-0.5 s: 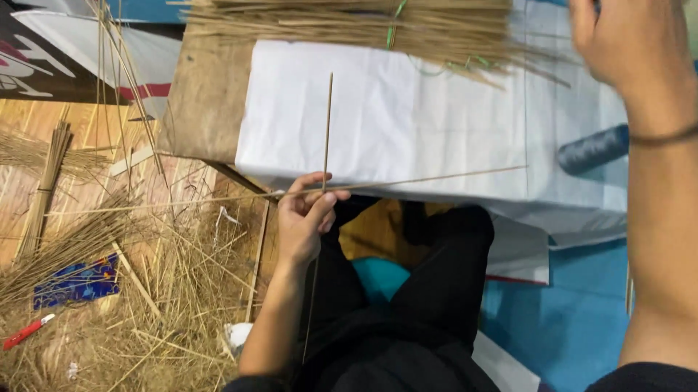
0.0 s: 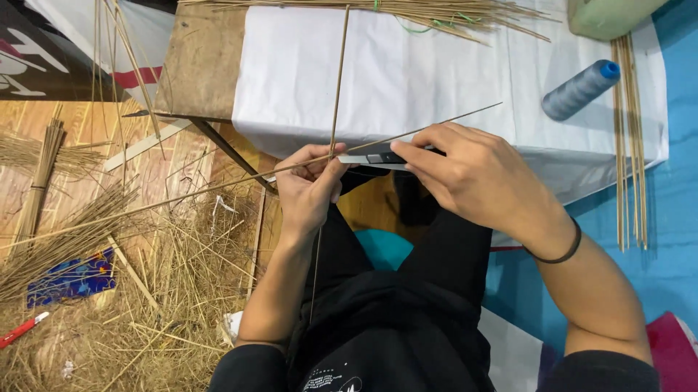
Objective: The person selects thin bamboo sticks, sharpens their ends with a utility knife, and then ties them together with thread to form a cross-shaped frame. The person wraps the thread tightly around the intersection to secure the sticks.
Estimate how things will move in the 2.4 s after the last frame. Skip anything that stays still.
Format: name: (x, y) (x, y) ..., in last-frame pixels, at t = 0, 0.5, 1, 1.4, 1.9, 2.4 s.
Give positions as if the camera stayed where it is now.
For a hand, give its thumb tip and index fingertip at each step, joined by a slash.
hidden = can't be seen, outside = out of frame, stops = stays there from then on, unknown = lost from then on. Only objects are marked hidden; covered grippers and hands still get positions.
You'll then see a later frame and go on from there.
thin bamboo stick, shorter and thicker: (330, 161) (328, 167) (305, 150) (305, 142) (335, 155) (341, 159)
long thin bamboo stick: (278, 171) (282, 174) (311, 128) (321, 126) (320, 137) (343, 145)
black and yellow utility knife: (395, 160) (434, 109) (436, 107) (443, 103) stops
left hand: (344, 156)/(344, 152) (344, 161)/(341, 161) (321, 130)/(322, 123) (323, 129)/(320, 116) (355, 153)/(350, 147) (360, 160)/(358, 148)
right hand: (415, 163)/(399, 145) (452, 119)/(452, 102) (441, 118)/(435, 108) (363, 212)/(359, 197) (365, 141)/(361, 139) (361, 141)/(358, 152)

